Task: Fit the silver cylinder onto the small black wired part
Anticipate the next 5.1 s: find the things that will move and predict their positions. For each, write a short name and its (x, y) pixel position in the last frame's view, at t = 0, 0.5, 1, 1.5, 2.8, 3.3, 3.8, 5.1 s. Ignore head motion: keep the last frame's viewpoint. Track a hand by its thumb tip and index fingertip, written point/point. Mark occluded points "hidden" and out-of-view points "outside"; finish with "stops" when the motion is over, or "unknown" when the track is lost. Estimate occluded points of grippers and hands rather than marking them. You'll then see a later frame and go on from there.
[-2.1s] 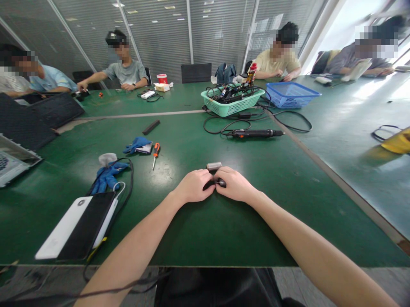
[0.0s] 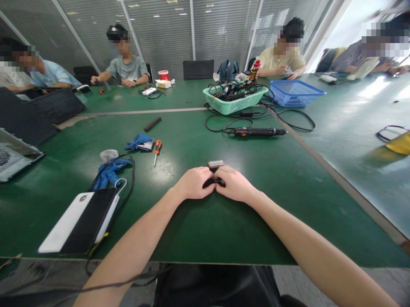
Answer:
silver cylinder with black end: (220, 182) (220, 182) (220, 182) (220, 182) (297, 163) (303, 165) (312, 167) (312, 167)
silver cylinder with black end: (216, 164) (216, 164) (216, 164) (216, 164) (216, 164) (216, 164) (212, 167) (215, 175)
left hand: (215, 186)/(212, 183) (215, 185)/(212, 183) (215, 185)/(212, 183) (215, 186)/(213, 183) (214, 186)/(213, 182) (215, 186)/(213, 182) (208, 177)/(207, 178) (209, 176)/(209, 176)
right hand: (218, 184)/(217, 183) (218, 184)/(217, 183) (218, 183)/(216, 183) (219, 184)/(217, 183) (294, 168)/(292, 167) (280, 156)/(283, 149) (212, 171)/(207, 163) (214, 177)/(212, 173)

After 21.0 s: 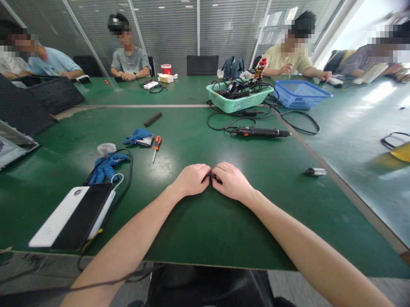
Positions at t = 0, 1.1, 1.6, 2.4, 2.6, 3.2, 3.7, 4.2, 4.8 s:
silver cylinder with black end: (316, 171) (316, 171) (316, 171) (316, 171) (316, 171) (316, 171) (316, 171) (280, 170) (237, 168)
silver cylinder with black end: (217, 178) (217, 179) (217, 178) (217, 178) (217, 178) (225, 172) (262, 159) (287, 165) (254, 170)
right hand: (214, 178)/(214, 179) (215, 178)/(215, 179) (214, 178)/(215, 179) (214, 178)/(215, 179) (214, 177)/(215, 179) (224, 171)/(221, 170) (259, 159)/(259, 159) (279, 167)/(285, 160) (236, 171)/(239, 165)

